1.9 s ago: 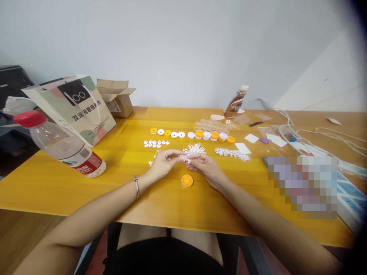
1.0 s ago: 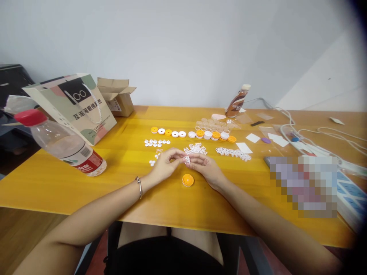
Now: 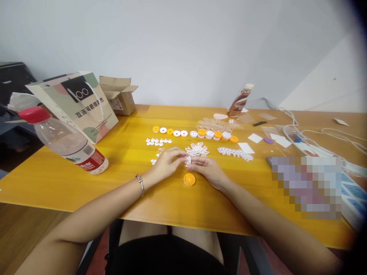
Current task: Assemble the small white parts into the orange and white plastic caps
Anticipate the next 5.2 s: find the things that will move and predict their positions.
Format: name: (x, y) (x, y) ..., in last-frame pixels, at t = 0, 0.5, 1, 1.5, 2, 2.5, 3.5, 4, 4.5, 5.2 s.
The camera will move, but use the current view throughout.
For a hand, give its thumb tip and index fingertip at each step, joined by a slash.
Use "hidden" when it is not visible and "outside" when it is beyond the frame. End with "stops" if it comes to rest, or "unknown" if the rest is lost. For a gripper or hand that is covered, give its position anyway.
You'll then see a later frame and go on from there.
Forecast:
orange cap with white base: (189, 180) (189, 180) (189, 180) (189, 180) (189, 180) (189, 180) (189, 172) (189, 172) (189, 173) (194, 164)
small white patterned insert: (188, 160) (188, 160) (188, 162) (188, 161) (189, 161) (188, 161) (189, 166) (189, 167) (189, 168) (191, 162)
left hand: (186, 159)/(190, 158) (186, 158)/(187, 157) (186, 159)/(188, 158) (186, 159)/(188, 159) (187, 158)/(189, 157) (188, 161)/(187, 160) (189, 167)/(193, 165) (189, 170)/(192, 168) (189, 169)/(191, 169) (201, 126)/(199, 120)
right hand: (189, 167)/(186, 161) (189, 167)/(187, 161) (190, 168)/(187, 162) (190, 165)/(186, 161) (191, 164)/(186, 162) (189, 164)/(185, 162) (188, 176)/(192, 170) (188, 176)/(190, 171) (188, 177)/(187, 170) (194, 172)/(192, 160)

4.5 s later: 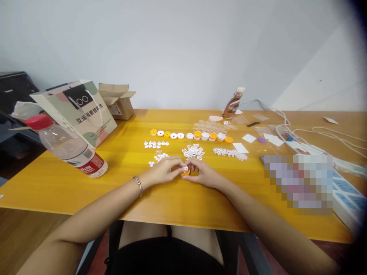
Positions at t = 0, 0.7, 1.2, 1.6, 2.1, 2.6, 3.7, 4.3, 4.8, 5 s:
orange cap with white base: (185, 173) (190, 164) (189, 165) (188, 163) (189, 165) (188, 166) (185, 175) (185, 172) (185, 170) (183, 174)
small white patterned insert: (185, 168) (187, 162) (187, 162) (185, 160) (185, 162) (184, 163) (183, 169) (181, 166) stops
clear plastic dome cover: hidden hidden (193, 126) (174, 154) (183, 160) (183, 161) (182, 167) (180, 165) stops
left hand: (185, 169)/(187, 169) (196, 128)/(195, 123) (197, 127)/(194, 124) (172, 153)/(172, 146) (181, 165)/(182, 156) (182, 166)/(184, 157) (182, 168)/(190, 162) (181, 167)/(185, 160) (180, 167)/(185, 162) (178, 169)/(187, 164)
right hand: (185, 177)/(184, 170) (190, 172)/(189, 161) (190, 172)/(188, 162) (187, 169)/(185, 161) (187, 171)/(183, 165) (187, 172)/(182, 166) (186, 174)/(184, 177) (184, 175)/(181, 174) (183, 173)/(180, 172) (183, 174)/(181, 176)

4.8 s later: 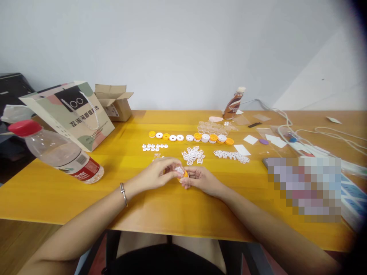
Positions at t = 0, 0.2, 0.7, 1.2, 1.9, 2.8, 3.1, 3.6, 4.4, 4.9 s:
orange cap with white base: (184, 176) (182, 180) (183, 182) (182, 181) (182, 183) (197, 160) (185, 173) (187, 179) (184, 180) (183, 172)
small white patterned insert: (180, 171) (178, 173) (180, 173) (180, 173) (180, 175) (194, 155) (189, 162) (180, 177) (179, 175) (179, 169)
clear plastic dome cover: (179, 170) (177, 172) (179, 172) (179, 171) (179, 173) (192, 153) (178, 169) (178, 176) (177, 175) (178, 168)
left hand: (178, 173)/(184, 167) (177, 175)/(187, 170) (177, 172)/(186, 168) (178, 171)/(185, 170) (177, 172)/(186, 172) (177, 165)/(182, 159) (183, 170)/(180, 170) (181, 180)/(183, 176) (176, 177)/(185, 174) (175, 173)/(185, 165)
right hand: (182, 180)/(179, 178) (182, 181)/(180, 182) (184, 179)/(179, 182) (183, 179)/(178, 182) (186, 182)/(179, 185) (191, 164)/(198, 154) (181, 179)/(182, 172) (183, 184)/(188, 177) (185, 181)/(186, 176) (184, 175)/(183, 171)

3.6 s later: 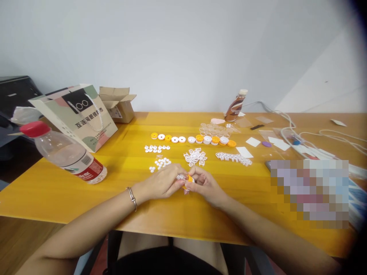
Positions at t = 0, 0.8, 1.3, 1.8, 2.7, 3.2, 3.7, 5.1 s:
orange cap with white base: (190, 180) (187, 182) (186, 174) (185, 174) (186, 172) (190, 170) hidden (249, 137)
small white patterned insert: (182, 178) (181, 177) (181, 170) (180, 168) (181, 167) (189, 164) hidden hidden
clear plastic dome cover: (181, 177) (180, 176) (181, 169) (179, 167) (181, 167) (188, 163) (250, 134) (253, 134)
left hand: (183, 182)/(185, 177) (178, 179)/(187, 176) (177, 174)/(187, 167) (178, 173)/(184, 165) (180, 171)/(181, 166) (185, 176)/(188, 163) (191, 213)/(202, 187) (145, 146)/(148, 145)
right hand: (185, 186)/(191, 179) (187, 183)/(188, 178) (186, 177)/(186, 172) (186, 173)/(183, 170) (188, 173)/(184, 169) (189, 174)/(187, 166) (241, 138)/(254, 135) (206, 147)/(206, 147)

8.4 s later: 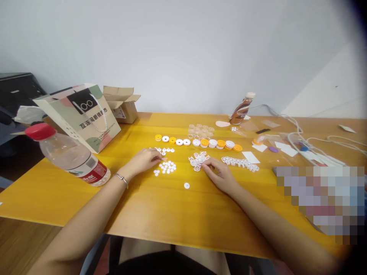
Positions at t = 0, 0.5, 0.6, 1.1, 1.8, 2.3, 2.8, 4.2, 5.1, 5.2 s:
flat orange cap with centre hole: (158, 137) (158, 137) (159, 137) (171, 141) (188, 185) (188, 184) (188, 184) (189, 181) stops
left hand: (160, 159)/(162, 161) (158, 140)/(155, 132) (160, 139)/(156, 133) (171, 146)/(169, 141) (189, 187)/(188, 175) (160, 159)/(160, 162) (162, 160)/(162, 162) (186, 179)/(185, 181) (182, 185)/(185, 183) (183, 185)/(184, 184)
right hand: (205, 166)/(204, 169) (207, 163)/(205, 168) (206, 164)/(205, 168) (206, 164)/(205, 168) (206, 165)/(205, 168) (206, 165)/(205, 170) (205, 168)/(203, 170) (191, 185)/(187, 176) stops

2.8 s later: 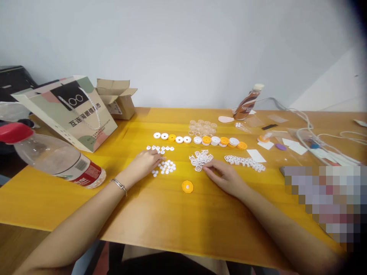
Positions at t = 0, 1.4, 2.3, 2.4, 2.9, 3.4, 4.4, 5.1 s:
flat orange cap with centre hole: (188, 186) (190, 182) (190, 182) stops
left hand: (161, 160)/(161, 161) (186, 181)/(185, 183) (182, 187)/(184, 185) (182, 188)/(184, 186) (182, 185)/(188, 180) (182, 188)/(190, 182) (182, 189)/(193, 180) (187, 184)/(189, 181)
right hand: (207, 169)/(204, 171) (191, 187)/(187, 178) (191, 188)/(188, 177) (191, 188)/(188, 177) (192, 187)/(189, 179) (193, 184)/(192, 177) (193, 184)/(192, 180) (191, 184)/(190, 184)

